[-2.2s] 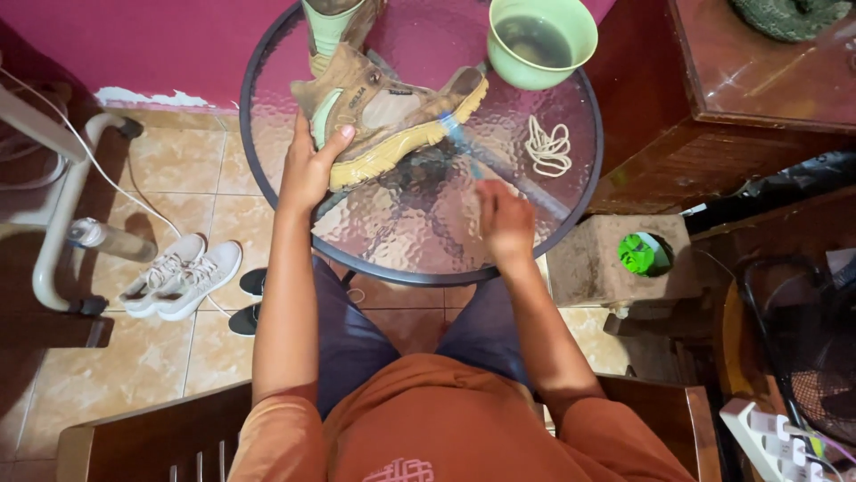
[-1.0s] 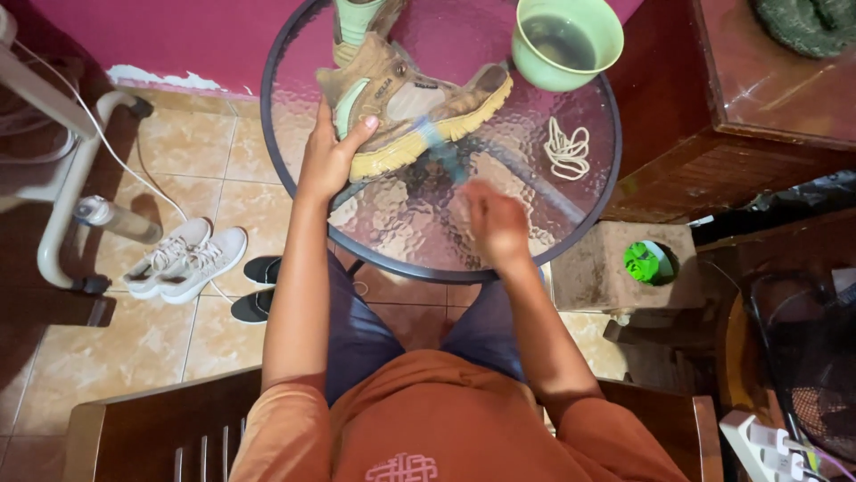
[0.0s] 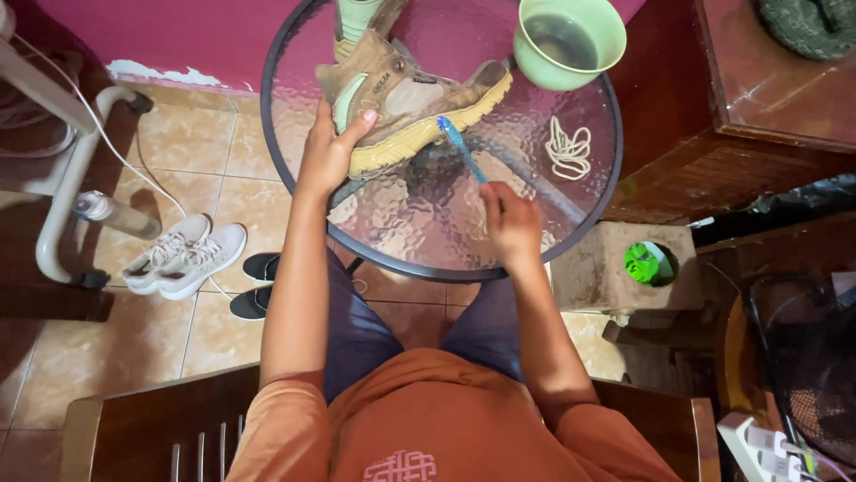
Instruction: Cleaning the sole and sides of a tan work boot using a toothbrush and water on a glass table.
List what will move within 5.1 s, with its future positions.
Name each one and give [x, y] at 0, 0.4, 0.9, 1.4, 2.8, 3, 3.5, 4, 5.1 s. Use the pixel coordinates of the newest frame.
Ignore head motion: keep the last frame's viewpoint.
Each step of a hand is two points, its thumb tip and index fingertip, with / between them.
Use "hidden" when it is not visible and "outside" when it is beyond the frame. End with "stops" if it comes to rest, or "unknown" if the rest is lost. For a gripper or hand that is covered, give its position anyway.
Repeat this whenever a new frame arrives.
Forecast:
blue toothbrush: [467, 157] [468, 168] [461, 162] [433, 172] [447, 177] [426, 166] [422, 161] [419, 171] [420, 178]
right hand: [485, 189]/[482, 195] [482, 194]/[485, 201] [478, 195]/[475, 201] [459, 204]/[453, 201] [471, 199]/[470, 206] [448, 186]/[446, 194] [445, 181]/[444, 188] [441, 191]/[441, 197] [441, 199]/[444, 211]

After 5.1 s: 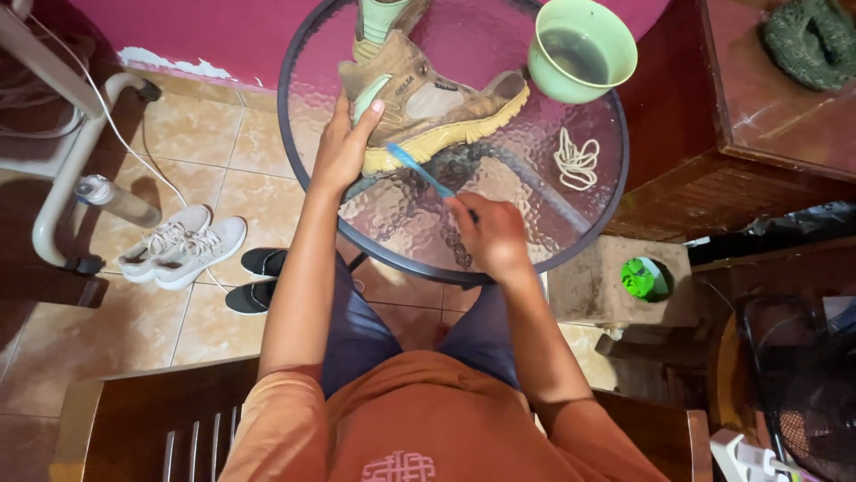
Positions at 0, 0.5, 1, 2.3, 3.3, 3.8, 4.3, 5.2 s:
tan work boot: [424, 106] [426, 109] [433, 118] [435, 130] [486, 147] [459, 123] [444, 108] [497, 86]
blue toothbrush: [431, 179] [421, 188] [427, 183] [609, 98] [636, 92] [601, 145] [504, 193] [543, 194]
left hand: [379, 102]/[349, 78] [382, 110]/[348, 84] [371, 103]/[347, 73] [405, 146]/[375, 108] [504, 200]/[463, 170] [456, 117]/[378, 57] [436, 91]/[385, 53] [525, 87]/[470, 39]
right hand: [450, 201]/[453, 213] [444, 205]/[446, 211] [449, 204]/[450, 204] [627, 137]/[629, 123] [667, 96]/[652, 97] [613, 188]/[603, 187] [524, 225]/[525, 213] [559, 231]/[559, 220]

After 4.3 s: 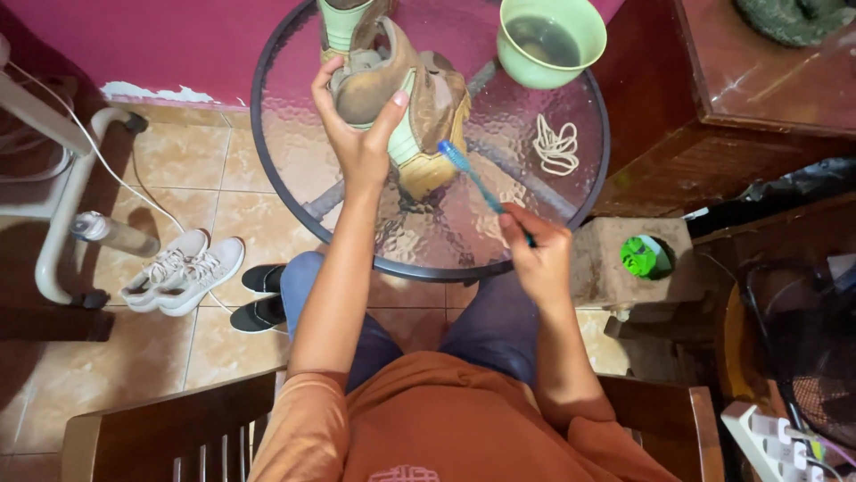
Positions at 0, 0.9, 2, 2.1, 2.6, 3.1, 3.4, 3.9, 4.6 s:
tan work boot: [408, 110] [458, 83] [436, 81] [436, 78] [419, 78] [409, 77] [406, 75] [412, 83] [422, 88]
blue toothbrush: [481, 187] [520, 185] [491, 195] [497, 189] [477, 193] [476, 178] [490, 160] [479, 178] [490, 178]
left hand: [397, 94]/[343, 62] [486, 80]/[424, 38] [436, 56]/[381, 29] [433, 53]/[380, 28] [406, 50]/[353, 31] [393, 49]/[344, 36] [388, 49]/[340, 35] [397, 58]/[349, 39] [415, 65]/[367, 43]
right hand: [504, 218]/[505, 205] [539, 221]/[539, 209] [510, 230]/[508, 222] [516, 222]/[519, 210] [497, 224]/[498, 210] [494, 210]/[489, 199] [505, 199]/[502, 186] [500, 207]/[497, 195] [509, 214]/[512, 202]

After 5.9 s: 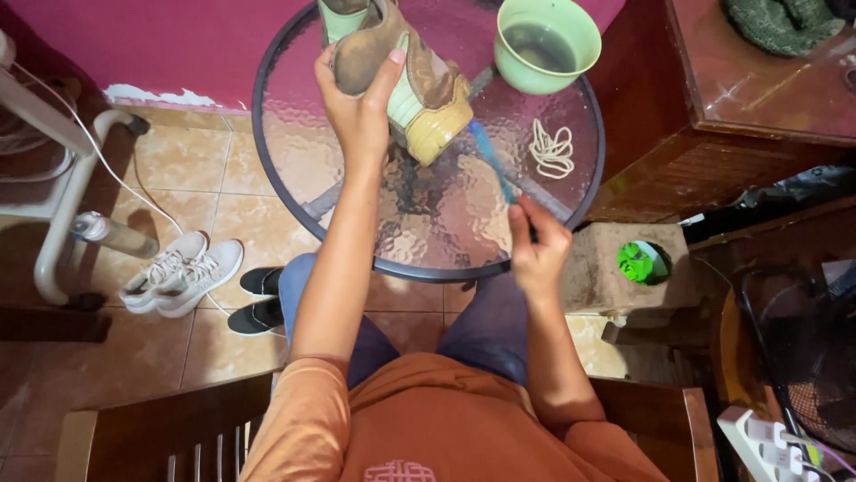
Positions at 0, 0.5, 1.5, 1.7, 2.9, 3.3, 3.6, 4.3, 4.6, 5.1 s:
tan work boot: [409, 80] [416, 113] [408, 104] [413, 107] [410, 83] [408, 74] [413, 69] [419, 80] [420, 85] [413, 93]
blue toothbrush: [500, 174] [521, 176] [515, 177] [512, 178] [489, 145] [453, 163] [477, 143] [483, 145] [463, 152] [477, 142]
left hand: [393, 57]/[345, 45] [411, 103]/[360, 70] [462, 133]/[386, 57] [449, 147]/[399, 42] [427, 48]/[355, 16] [419, 37]/[351, 12] [430, 33]/[373, 17] [450, 30]/[372, 22] [467, 43]/[381, 14] [452, 70]/[375, 32]
right hand: [515, 211]/[520, 199] [530, 215]/[531, 208] [523, 215]/[524, 205] [523, 216]/[522, 206] [502, 181]/[505, 168] [475, 189]/[473, 178] [488, 180]/[490, 167] [499, 186]/[495, 155] [485, 192]/[476, 162] [490, 185]/[488, 156]

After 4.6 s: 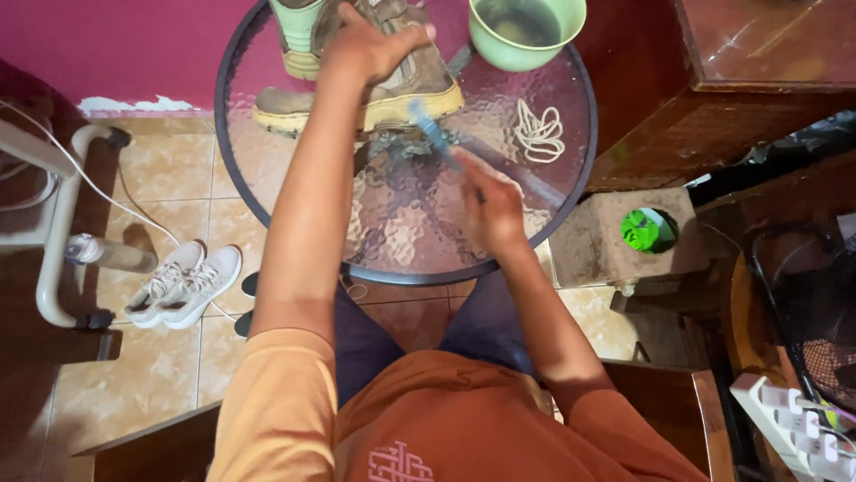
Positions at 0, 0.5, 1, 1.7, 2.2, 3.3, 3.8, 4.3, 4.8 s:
tan work boot: [389, 78] [384, 86] [381, 93] stops
blue toothbrush: [443, 146] [457, 134] [456, 138] [446, 154] [430, 169] [458, 144] [477, 131] [442, 150] [466, 134]
left hand: [433, 27]/[337, 3] [422, 57]/[335, 23] [421, 54]/[328, 23] [418, 53]/[330, 21] [419, 53]/[332, 24] [420, 52]/[333, 20] [419, 53]/[332, 25] [421, 53]/[344, 28] [421, 51]/[340, 26]
right hand: [470, 186]/[457, 156] [474, 178]/[469, 148] [475, 180]/[467, 152] [475, 188]/[459, 165] [455, 196]/[445, 178] [472, 184]/[471, 158] [488, 162]/[485, 144] [464, 187]/[456, 161] [482, 176]/[479, 147]

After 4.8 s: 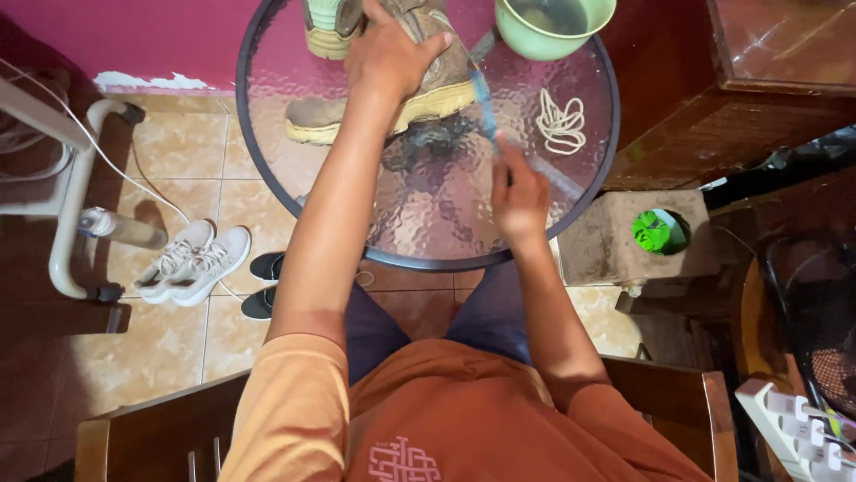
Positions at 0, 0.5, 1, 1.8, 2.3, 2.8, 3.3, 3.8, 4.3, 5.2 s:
tan work boot: [409, 75] [410, 78] [410, 77] [416, 75] [438, 110] [460, 103] [435, 141] [392, 128] [407, 90] [385, 82]
blue toothbrush: [490, 120] [495, 114] [470, 132] [484, 138] [544, 150] [552, 168] [483, 210] [471, 197] [455, 131] [453, 133]
left hand: [450, 33]/[368, 3] [448, 34]/[366, 1] [447, 33]/[368, 1] [453, 39]/outside [452, 119]/[386, 36] [448, 134]/[395, 43] [420, 133]/[381, 29] [387, 144]/[322, 92] [382, 84]/[333, 45] [360, 79]/[327, 44]
right hand: [503, 164]/[501, 134] [505, 151]/[505, 129] [494, 176]/[487, 146] [501, 177]/[498, 150] [548, 195]/[557, 169] [553, 211]/[555, 188] [488, 246]/[490, 224] [492, 234]/[485, 213] [474, 181]/[470, 151] [473, 167]/[468, 141]

